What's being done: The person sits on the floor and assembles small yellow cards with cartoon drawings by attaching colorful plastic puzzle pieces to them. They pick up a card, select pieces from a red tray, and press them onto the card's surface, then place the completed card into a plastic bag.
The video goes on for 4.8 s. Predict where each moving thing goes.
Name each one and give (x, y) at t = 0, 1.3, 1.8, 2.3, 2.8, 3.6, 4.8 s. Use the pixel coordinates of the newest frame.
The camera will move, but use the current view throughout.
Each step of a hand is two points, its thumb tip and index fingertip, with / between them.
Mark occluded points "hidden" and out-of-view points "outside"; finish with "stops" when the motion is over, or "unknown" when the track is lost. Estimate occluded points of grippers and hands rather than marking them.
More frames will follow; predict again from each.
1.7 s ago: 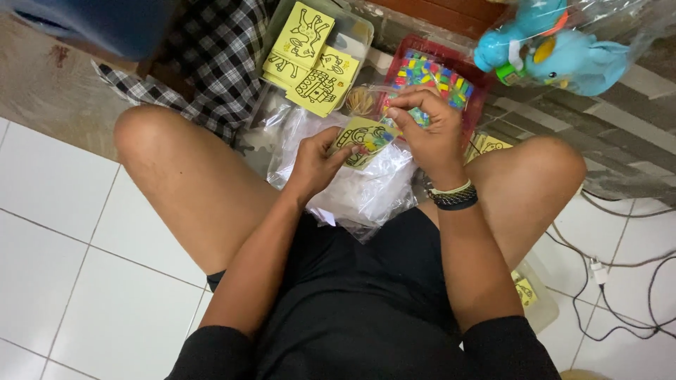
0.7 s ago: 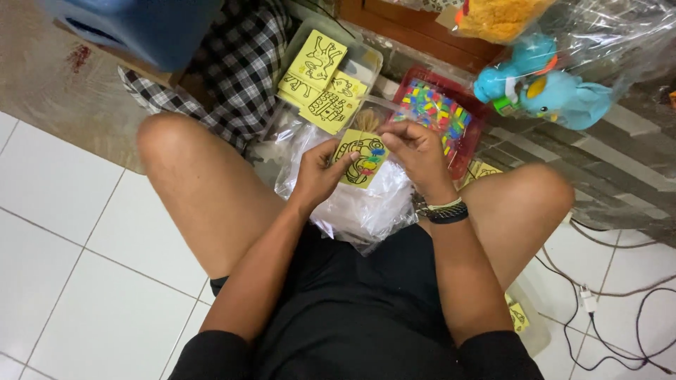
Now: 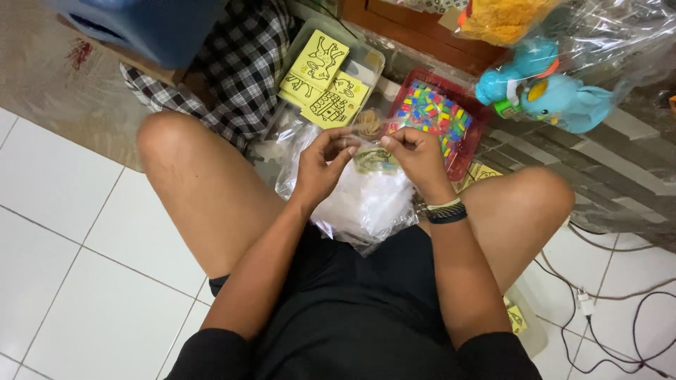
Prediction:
bagged yellow cartoon card with colored pieces: (373, 159) (354, 164) (358, 166) (365, 161) (367, 158) (364, 153) (495, 342)
left hand: (354, 151)/(348, 129) (350, 148)/(350, 127) (354, 152)/(355, 138) (354, 150)/(354, 138) (353, 146)/(350, 143) (346, 146)/(340, 143) (373, 165)/(373, 160)
right hand: (384, 141)/(386, 146) (372, 153)/(369, 136) (378, 149)/(373, 138) (380, 148)/(377, 135) (380, 145)/(379, 141) (384, 144)/(390, 142) (505, 359)/(512, 361)

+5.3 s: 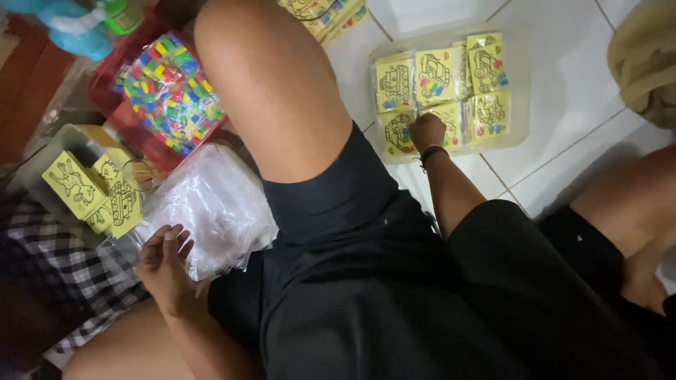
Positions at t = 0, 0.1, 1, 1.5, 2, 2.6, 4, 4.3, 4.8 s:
small clear plastic bag: hidden hidden hidden hidden (108, 228) (101, 242) (112, 251) (104, 250) (110, 248)
left hand: (169, 234)/(168, 230) (167, 233)/(162, 231) (164, 249)/(151, 243) (173, 249)/(169, 238) (121, 275)/(93, 260) (119, 255)/(114, 251) (129, 249)/(118, 247) (134, 251)/(120, 247) (136, 254)/(126, 249)
right hand: (415, 126)/(416, 129) (421, 121)/(420, 128) (126, 237)/(118, 232) (194, 213)/(193, 206) (122, 218)/(124, 224) (111, 254)/(111, 239) (116, 261)/(94, 251) (105, 263)/(71, 239) (115, 260)/(92, 244)

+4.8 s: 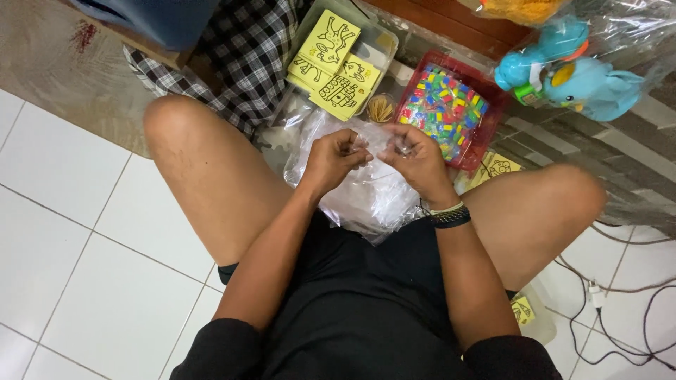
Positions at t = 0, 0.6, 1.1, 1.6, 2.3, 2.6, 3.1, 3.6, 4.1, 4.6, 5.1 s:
small clear plastic bag: (375, 142) (375, 155) (374, 146) (370, 152) (377, 150) (378, 152) (332, 118) (267, 75) (257, 67) (265, 67) (267, 67)
left hand: (365, 159)/(366, 149) (371, 158)/(371, 143) (367, 156)/(367, 147) (365, 160)/(365, 150) (371, 144)/(369, 153) (372, 166)/(373, 156) (334, 132)/(338, 126) (276, 103)/(278, 95) (274, 97)/(277, 89) (278, 99)/(281, 92) (279, 99)/(283, 92)
right hand: (377, 156)/(384, 133) (376, 164)/(370, 143) (378, 147)/(384, 130) (364, 169)/(369, 156) (375, 166)/(383, 161) (372, 161)/(385, 162) (387, 143)/(388, 132) (331, 119)/(330, 98) (332, 123)/(315, 87) (331, 121)/(315, 83) (325, 105)/(318, 87)

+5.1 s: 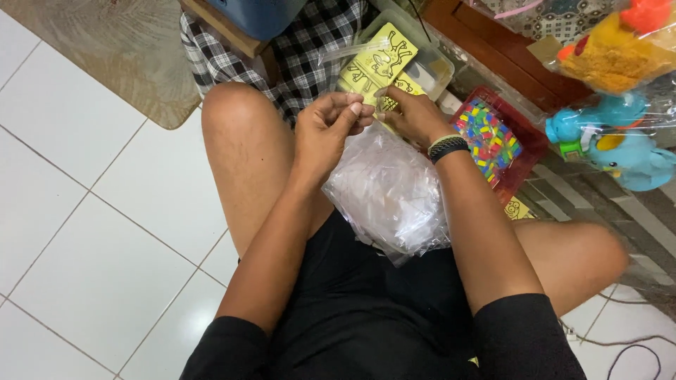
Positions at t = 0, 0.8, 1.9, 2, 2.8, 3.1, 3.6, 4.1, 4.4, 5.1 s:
yellow card with tank drawing: (387, 108) (425, 106) (472, 135) (465, 138) (461, 145) (451, 149) (426, 165) (395, 186) (406, 173) (408, 160)
small clear plastic bag: (353, 72) (356, 85) (432, 167) (431, 165) (424, 169) (423, 173) (428, 173) (409, 183) (421, 168) (420, 154)
left hand: (356, 105)/(360, 99) (360, 115)/(365, 108) (427, 178)/(431, 171) (425, 177)/(430, 170) (425, 171)/(427, 169) (426, 173)/(426, 168) (424, 177)/(423, 172) (421, 171)/(426, 164) (415, 176)/(418, 167) (413, 162)/(410, 157)
right hand: (384, 117)/(380, 98) (449, 105)/(444, 103) (516, 142)/(517, 149) (510, 142)/(512, 149) (506, 140)/(501, 136) (491, 142)/(495, 130) (461, 156)/(467, 151) (428, 181)/(433, 171) (466, 146)/(468, 135) (487, 182)/(487, 170)

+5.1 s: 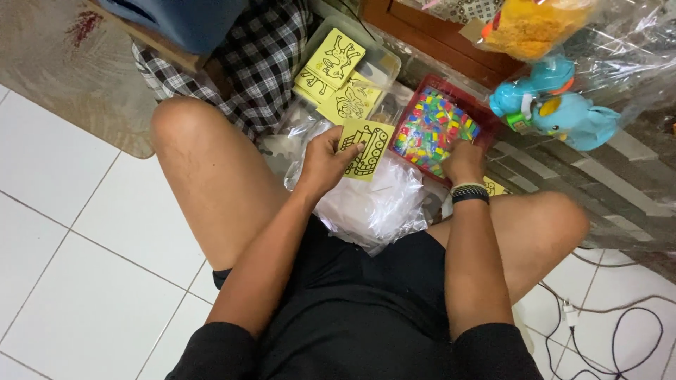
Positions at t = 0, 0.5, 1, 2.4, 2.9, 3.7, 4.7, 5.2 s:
yellow card with tank drawing: (363, 149) (375, 152) (381, 160) (380, 162) (379, 162) (377, 150) (352, 132) (351, 128)
small clear plastic bag: (367, 140) (379, 145) (384, 153) (383, 155) (382, 156) (381, 143) (351, 124) (349, 118)
small packet of colorful pieces: hidden (466, 131) (415, 131) (407, 137) (393, 146) (380, 140) (355, 146) (355, 143)
left hand: (361, 149)/(358, 145) (368, 153)/(369, 143) (372, 163)/(377, 153) (374, 163)/(379, 152) (375, 164)/(381, 152) (374, 152)/(375, 140) (344, 127)/(344, 119) (341, 123)/(335, 113)
right hand: (449, 161)/(447, 149) (464, 127)/(472, 122) (417, 132)/(423, 129) (401, 145)/(407, 128) (401, 146)/(403, 138) (419, 134)/(440, 99) (412, 129)/(409, 126) (376, 134)/(376, 115)

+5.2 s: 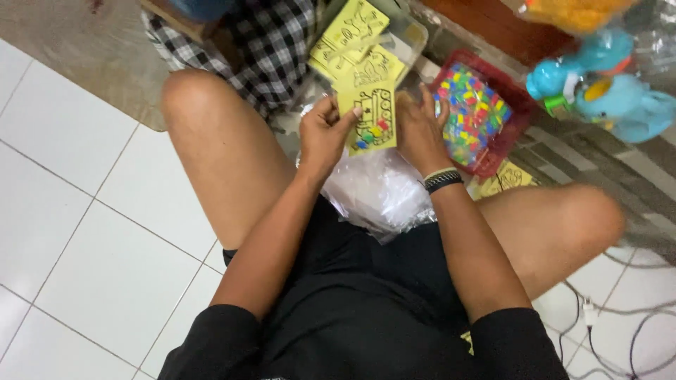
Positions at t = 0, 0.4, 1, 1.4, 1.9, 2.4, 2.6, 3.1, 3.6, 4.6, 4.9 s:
yellow card with tank drawing: (369, 118) (367, 114) (367, 134) (389, 147) (393, 153) (392, 152) (389, 146) (391, 156) (386, 144) (374, 143) (375, 146)
small clear plastic bag: (367, 108) (365, 105) (368, 123) (393, 138) (395, 146) (396, 144) (393, 138) (392, 144) (389, 138) (376, 137) (375, 144)
small packet of colorful pieces: (372, 134) (372, 130) (368, 150) (381, 158) (385, 163) (384, 164) (383, 160) (386, 171) (381, 157) (368, 162) (368, 164)
thin wooden stick: hidden hidden (433, 115) (439, 127) (407, 137) hidden hidden hidden hidden hidden hidden
left hand: (358, 112)/(352, 102) (349, 110)/(346, 100) (364, 125)/(354, 131) (379, 144)/(380, 133) (380, 151)/(383, 143) (385, 148)/(387, 136) (382, 142)/(383, 131) (384, 143)/(373, 107) (376, 131)/(375, 112) (367, 131)/(371, 110) (371, 133)/(375, 117)
right hand: (394, 125)/(396, 104) (401, 118)/(395, 116) (434, 101)/(432, 103) (460, 113)/(461, 110) (409, 131)/(412, 124) (412, 121)/(428, 101) (419, 126)/(446, 87) (405, 135)/(403, 137) (410, 133)/(408, 137) (403, 130)/(411, 102) (396, 134)/(396, 118)

